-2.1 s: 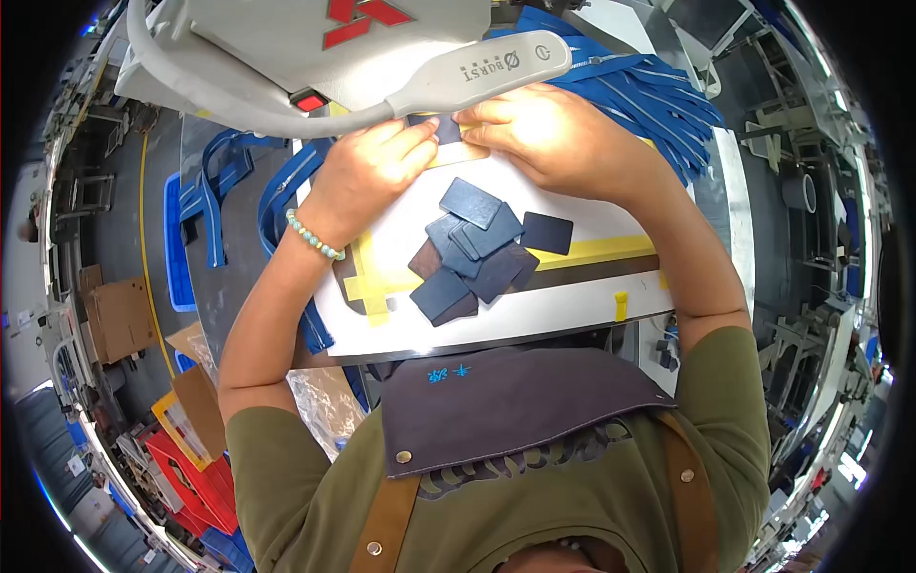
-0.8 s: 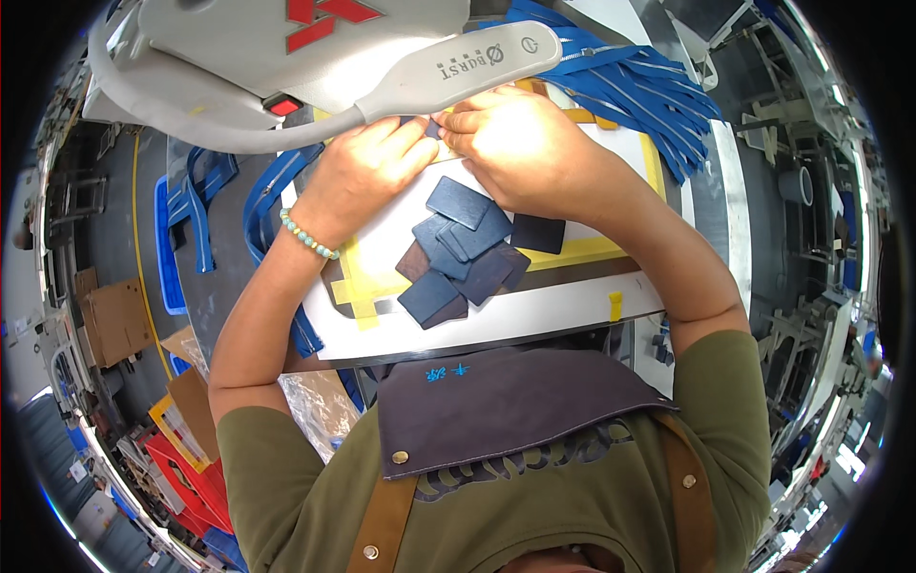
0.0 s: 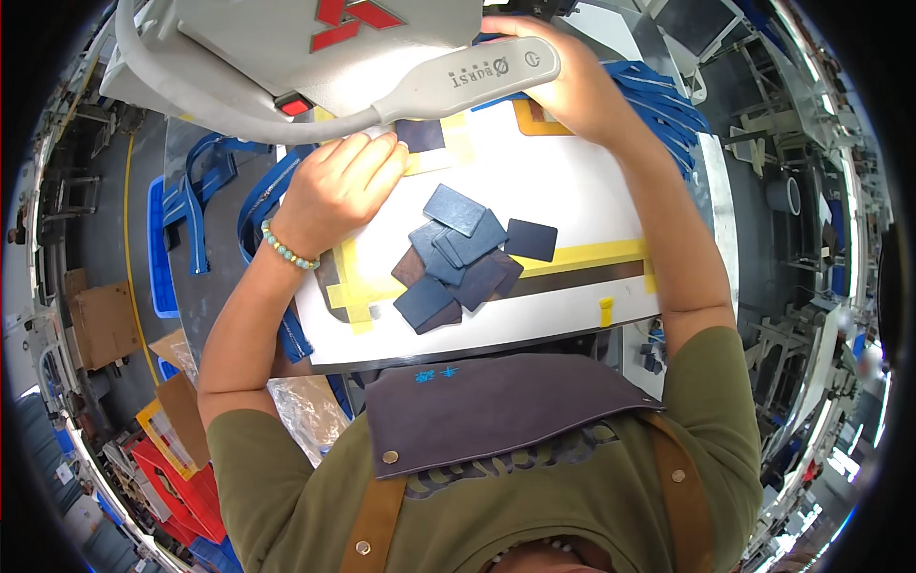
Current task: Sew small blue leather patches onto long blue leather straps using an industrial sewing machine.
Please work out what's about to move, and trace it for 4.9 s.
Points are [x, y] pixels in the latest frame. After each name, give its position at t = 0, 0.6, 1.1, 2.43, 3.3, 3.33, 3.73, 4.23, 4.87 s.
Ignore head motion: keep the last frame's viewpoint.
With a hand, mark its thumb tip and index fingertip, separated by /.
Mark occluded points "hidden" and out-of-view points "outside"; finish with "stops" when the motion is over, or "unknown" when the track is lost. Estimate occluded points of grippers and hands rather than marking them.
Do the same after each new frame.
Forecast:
long blue zipper strap: [515, 93] [572, 97] [613, 80] [555, 98] [561, 119] [562, 119] [564, 117] [566, 121] [470, 136]
left hand: [389, 167]/[395, 150] [393, 178]/[407, 159] [399, 176]/[405, 162] [429, 174]/[430, 145] [392, 187]/[395, 145] [394, 189]/[397, 146] [417, 205]/[429, 152] [398, 174]/[397, 155] [404, 178]/[407, 154]
right hand: [504, 65]/[486, 16] [545, 62]/[543, 44] [500, 86]/[498, 83] [599, 72]/[600, 66] [464, 169]/[434, 151] [465, 169]/[435, 151] [460, 167]/[440, 153] [454, 174]/[439, 155] [478, 140]/[458, 116]

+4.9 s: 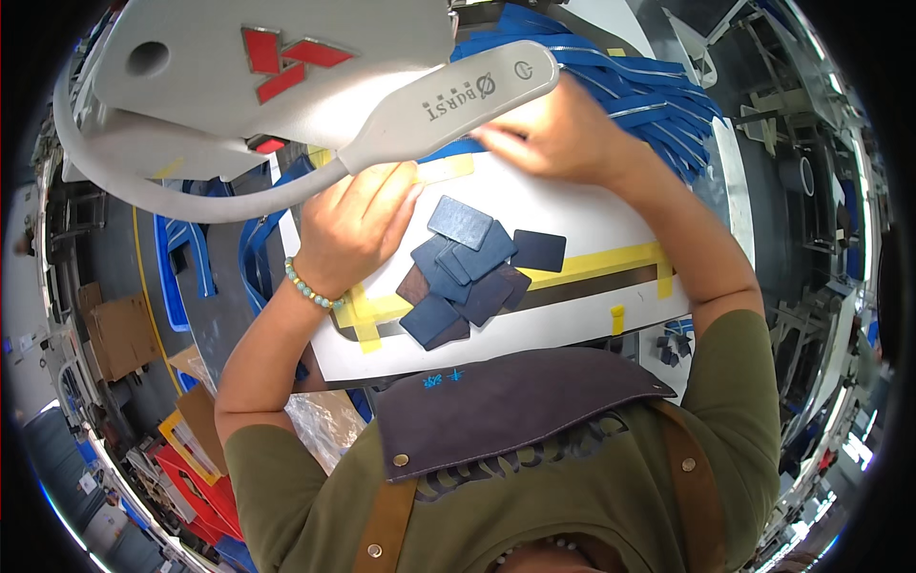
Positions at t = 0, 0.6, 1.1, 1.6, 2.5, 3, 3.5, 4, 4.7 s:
long blue zipper strap: [469, 145] [478, 140] [526, 128] [525, 128] [488, 137] [494, 138] [582, 113] [591, 120] [607, 116]
left hand: [403, 192]/[404, 168] [423, 198]/[423, 159] [426, 195]/[427, 160] [426, 193]/[422, 159] [426, 193]/[434, 162] [421, 190]/[432, 161] [417, 191]/[419, 164] [404, 208]/[404, 158] [416, 198]/[420, 161]
right hand: [477, 149]/[454, 124] [499, 137]/[483, 124] [484, 86]/[449, 30] [518, 56]/[472, 24] [498, 138]/[480, 132] [494, 146]/[477, 134] [490, 162]/[453, 152] [490, 168]/[440, 158] [502, 147]/[459, 141]

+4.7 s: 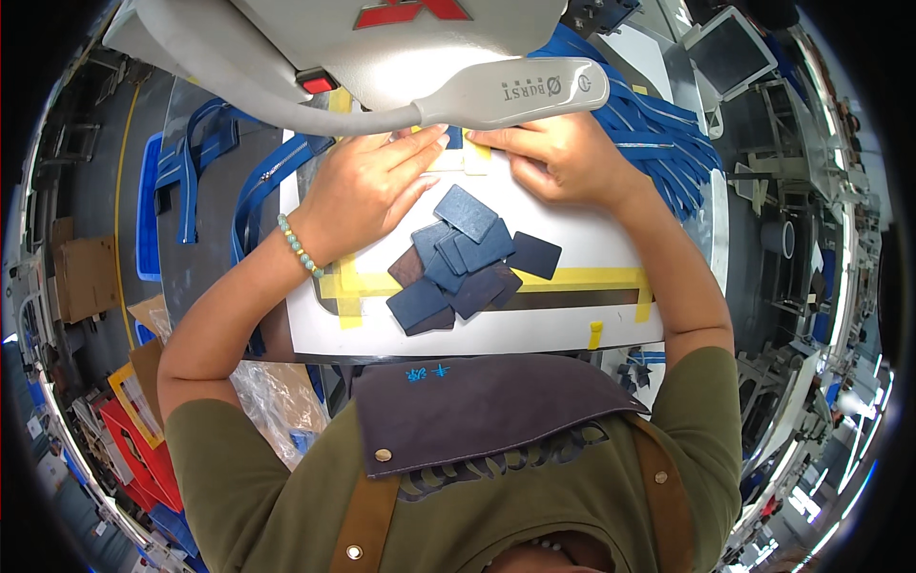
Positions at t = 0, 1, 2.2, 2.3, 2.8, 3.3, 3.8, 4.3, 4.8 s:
left hand: [424, 183]/[438, 147] [411, 178]/[433, 147] [397, 178]/[430, 156] [398, 177]/[431, 155] [400, 175]/[432, 154] [399, 177]/[426, 154] [394, 176]/[421, 152] [389, 168]/[408, 143] [397, 172]/[414, 139]
right hand: [518, 152]/[480, 137] [487, 166]/[473, 150] [526, 175]/[493, 152] [527, 177]/[494, 153] [531, 178]/[492, 147] [529, 180]/[488, 147] [523, 179]/[485, 148] [527, 162]/[494, 131] [521, 159]/[493, 126]

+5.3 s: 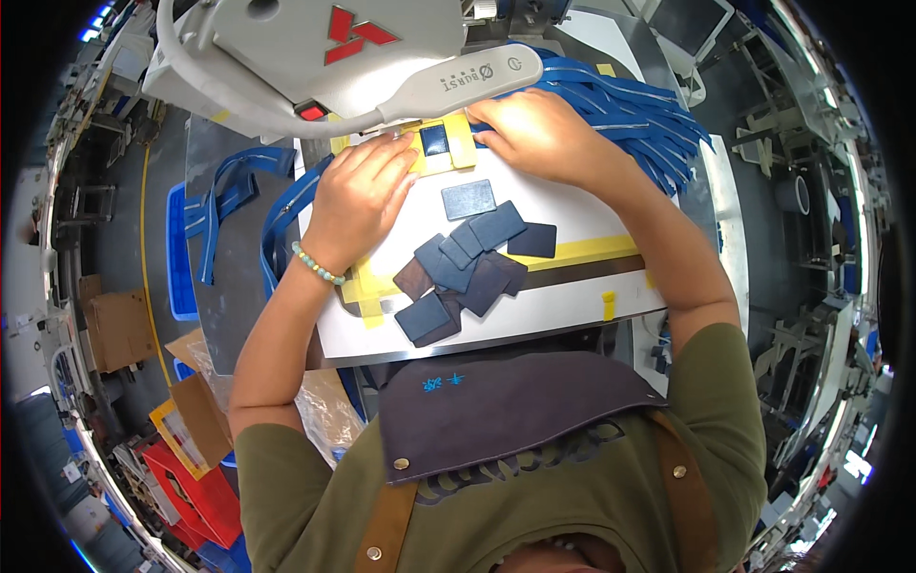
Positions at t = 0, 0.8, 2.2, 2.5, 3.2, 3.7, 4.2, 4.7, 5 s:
dark blue leather patch: [434, 139] [425, 155] [324, 162] [324, 162] [324, 162] [324, 162] [281, 177] stops
long blue zipper strap: [601, 126] [522, 117] [247, 181] [247, 181] [247, 181] [247, 181] [238, 190] [236, 199] [236, 199]
pile of leather patches: [464, 264] [464, 264] [479, 249] [494, 218] [484, 230] stops
dark blue leather patch: hidden hidden hidden hidden [472, 221] [456, 200] [455, 176] [453, 152] [445, 146]
long blue zipper strap: [273, 226] [273, 226] [273, 226] [273, 226] [273, 226] [273, 226] [239, 164] [221, 173] [221, 173]
long blue zipper strap: [213, 198] [213, 198] [213, 198] [213, 198] [213, 198] [213, 198] [230, 181] [213, 194] [213, 194]
left hand: [409, 176]/[413, 151] [424, 180]/[411, 142] [475, 319]/[461, 209] [497, 265]/[486, 163] [225, 519]/[242, 525] [440, 258]/[428, 246] [237, 197]/[232, 166] [403, 175]/[429, 151] [412, 185]/[433, 166]
right hand: [482, 136]/[480, 119] [480, 120]/[472, 124] [506, 292]/[481, 205] [500, 257]/[487, 166] [498, 220]/[485, 206] [477, 195]/[466, 184] [513, 111]/[501, 100] [455, 136]/[432, 131] [461, 130]/[437, 121]

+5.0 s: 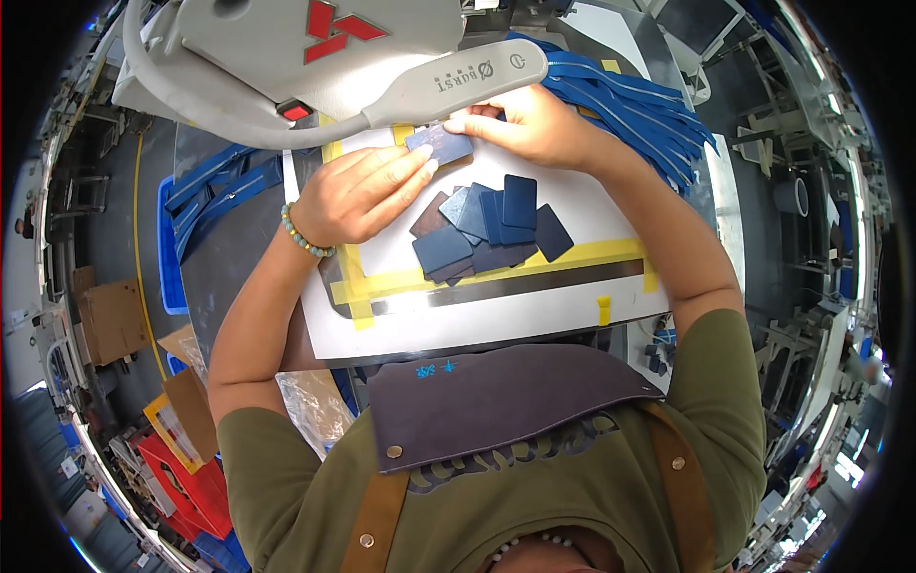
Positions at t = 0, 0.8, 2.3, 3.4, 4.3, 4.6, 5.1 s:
dark blue leather patch: [439, 145] [442, 163] [431, 141] stops
left hand: [404, 185]/[426, 166] [432, 203]/[446, 187] [423, 166]/[402, 142] [399, 161]/[376, 138] [406, 171]/[385, 146] [408, 170]/[383, 146] [416, 174]/[396, 147]
right hand: [457, 128]/[432, 117] [444, 156]/[424, 142] [437, 147]/[422, 134] [430, 150]/[415, 143] [432, 154]/[422, 151] [433, 153]/[420, 152] [429, 151]/[418, 144]

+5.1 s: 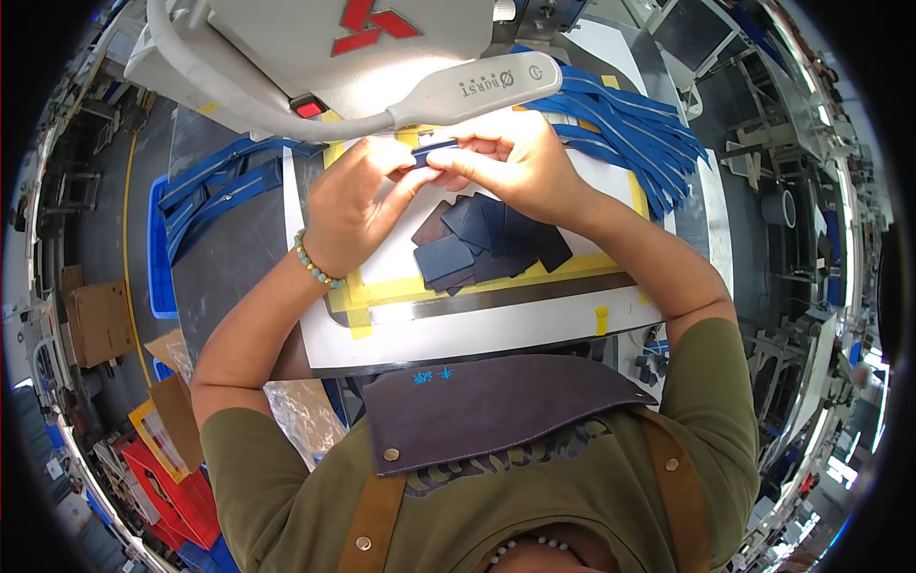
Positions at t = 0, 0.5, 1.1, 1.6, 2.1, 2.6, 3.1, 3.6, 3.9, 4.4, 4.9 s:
left hand: [422, 183]/[405, 154] [405, 202]/[440, 171] [394, 179]/[413, 161] [387, 186]/[401, 170] [398, 177]/[410, 164] [399, 185]/[413, 170] [404, 178]/[421, 163] [394, 185]/[414, 161] [402, 176]/[420, 160] [393, 174]/[415, 161] [403, 172]/[407, 168]
right hand: [439, 160]/[427, 153] [464, 175]/[446, 144] [485, 166]/[458, 158] [500, 166]/[478, 159] [497, 168]/[471, 156] [486, 171]/[456, 157] [494, 171]/[464, 156] [472, 173]/[437, 157] [469, 173]/[435, 160] [497, 149]/[474, 143] [493, 136]/[463, 121]

